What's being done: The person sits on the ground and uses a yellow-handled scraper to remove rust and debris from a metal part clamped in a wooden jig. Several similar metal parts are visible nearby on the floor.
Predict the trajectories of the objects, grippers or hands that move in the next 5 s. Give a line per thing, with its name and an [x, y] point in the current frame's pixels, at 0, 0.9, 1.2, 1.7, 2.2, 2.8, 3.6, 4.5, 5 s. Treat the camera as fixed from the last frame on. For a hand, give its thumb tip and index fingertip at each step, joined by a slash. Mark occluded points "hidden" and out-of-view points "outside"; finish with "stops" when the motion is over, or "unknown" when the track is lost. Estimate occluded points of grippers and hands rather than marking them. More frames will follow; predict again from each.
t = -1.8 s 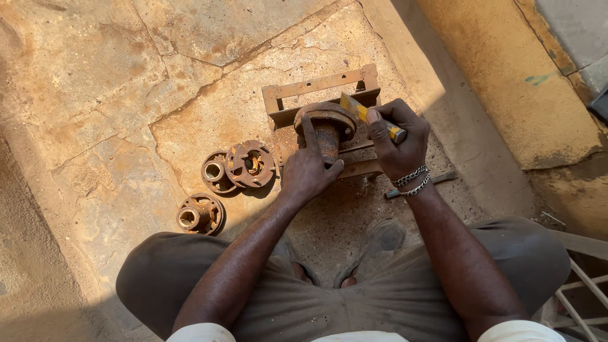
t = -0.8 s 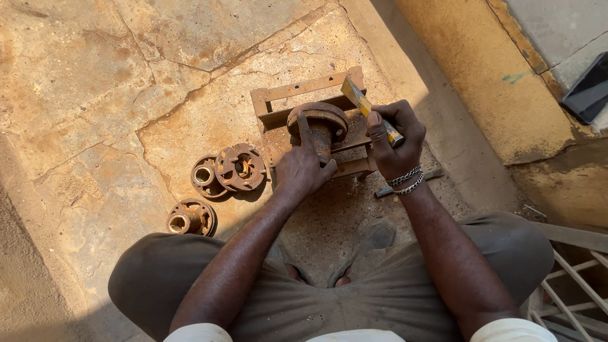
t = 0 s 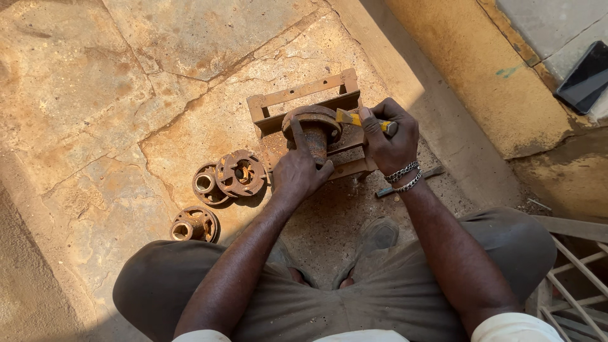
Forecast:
yellow-handled scraper: [364, 122] [355, 119] [351, 120] [348, 121] [353, 115] [353, 118] [354, 116] [361, 115] [352, 125]
right hand: [360, 111]/[366, 123] [352, 113]/[357, 121] [347, 116]/[353, 118] [345, 117]/[350, 119] [352, 115]/[358, 115] [349, 120]/[355, 121] [355, 118]/[357, 116] [360, 114]/[363, 119] [351, 121]/[357, 126]

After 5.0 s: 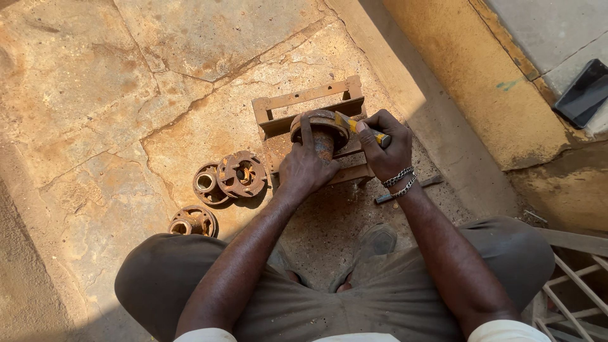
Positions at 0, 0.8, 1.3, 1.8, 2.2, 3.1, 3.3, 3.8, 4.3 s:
yellow-handled scraper: [360, 128] [357, 125] [369, 119] [372, 118] [375, 118] [359, 122] [369, 116] [365, 123] [359, 124]
right hand: [360, 124]/[365, 130] [360, 124]/[364, 127] [371, 120]/[373, 121] [370, 115]/[372, 119] [375, 117]/[376, 117] [359, 122]/[364, 122] [367, 114]/[369, 115] [361, 117]/[368, 125] [360, 123]/[366, 127]

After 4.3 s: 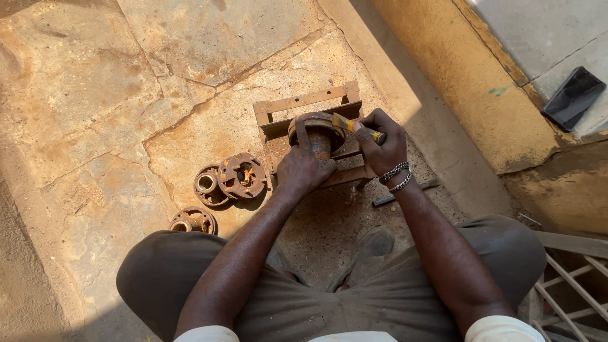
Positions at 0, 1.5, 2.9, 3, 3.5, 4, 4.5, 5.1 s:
yellow-handled scraper: [356, 127] [361, 121] [347, 129] [352, 131] [348, 127] [367, 117] [363, 124] [365, 126]
left hand: [335, 163]/[293, 118] [332, 158]/[291, 120] [326, 154]/[282, 120] [325, 154]/[283, 119] [333, 157]/[299, 120] stops
right hand: [357, 126]/[363, 130] [360, 119]/[364, 123] [348, 130]/[354, 130] [352, 129]/[357, 132] [346, 128]/[354, 126] [367, 120]/[370, 119] [361, 123]/[364, 125] [362, 124]/[365, 126]

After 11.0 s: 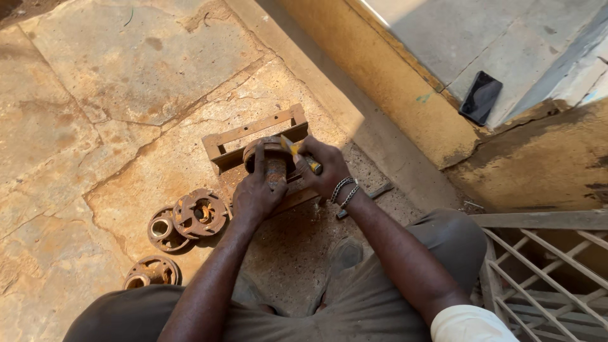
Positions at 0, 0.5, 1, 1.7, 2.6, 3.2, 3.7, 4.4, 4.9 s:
yellow-handled scraper: [299, 155] [304, 160] [293, 160] [288, 153] [290, 155] [301, 152] [311, 144] [301, 155] [316, 141]
rusty flanged metal hub: [272, 160] [284, 155] [273, 158] [271, 158] [273, 162] [276, 160] [276, 159] stops
left hand: [284, 183]/[253, 145] [302, 171]/[268, 137] [297, 181]/[249, 146] [286, 176]/[241, 152] [298, 188]/[256, 148] [299, 187]/[258, 146] [295, 188]/[257, 146] [292, 186]/[252, 146] [291, 184]/[250, 148]
right hand: [296, 157]/[300, 156] [299, 164]/[303, 157] [286, 167]/[293, 159] [282, 156]/[289, 151] [291, 148]/[295, 151] [304, 149]/[307, 148] [308, 149]/[307, 145] [306, 151]/[304, 147] [311, 144]/[311, 142]

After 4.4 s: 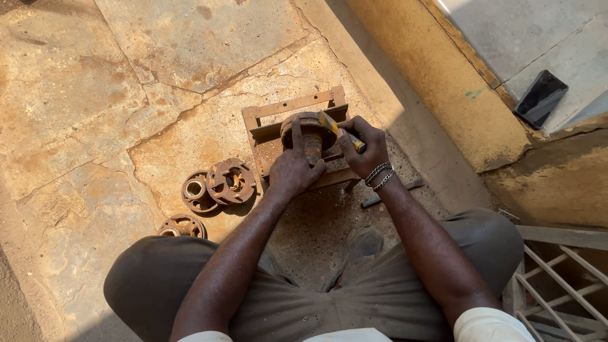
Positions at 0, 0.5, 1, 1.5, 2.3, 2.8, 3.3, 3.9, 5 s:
yellow-handled scraper: [340, 132] [359, 120] [351, 124] [345, 127] [353, 121] [338, 141] [333, 142] [331, 146] [330, 149]
left hand: [324, 165]/[290, 119] [324, 162]/[287, 122] [323, 161]/[285, 120] [321, 162]/[283, 122] [327, 159]/[288, 120] [328, 159]/[289, 117] [329, 157]/[288, 118] [330, 151]/[289, 117] [321, 153]/[295, 123]
right hand: [346, 129]/[345, 125] [353, 122]/[353, 120] [349, 120]/[349, 122] [345, 121]/[347, 126] [349, 124]/[351, 124] [334, 137]/[340, 138] [330, 141]/[334, 142] [329, 148]/[335, 146] [324, 153]/[330, 149]

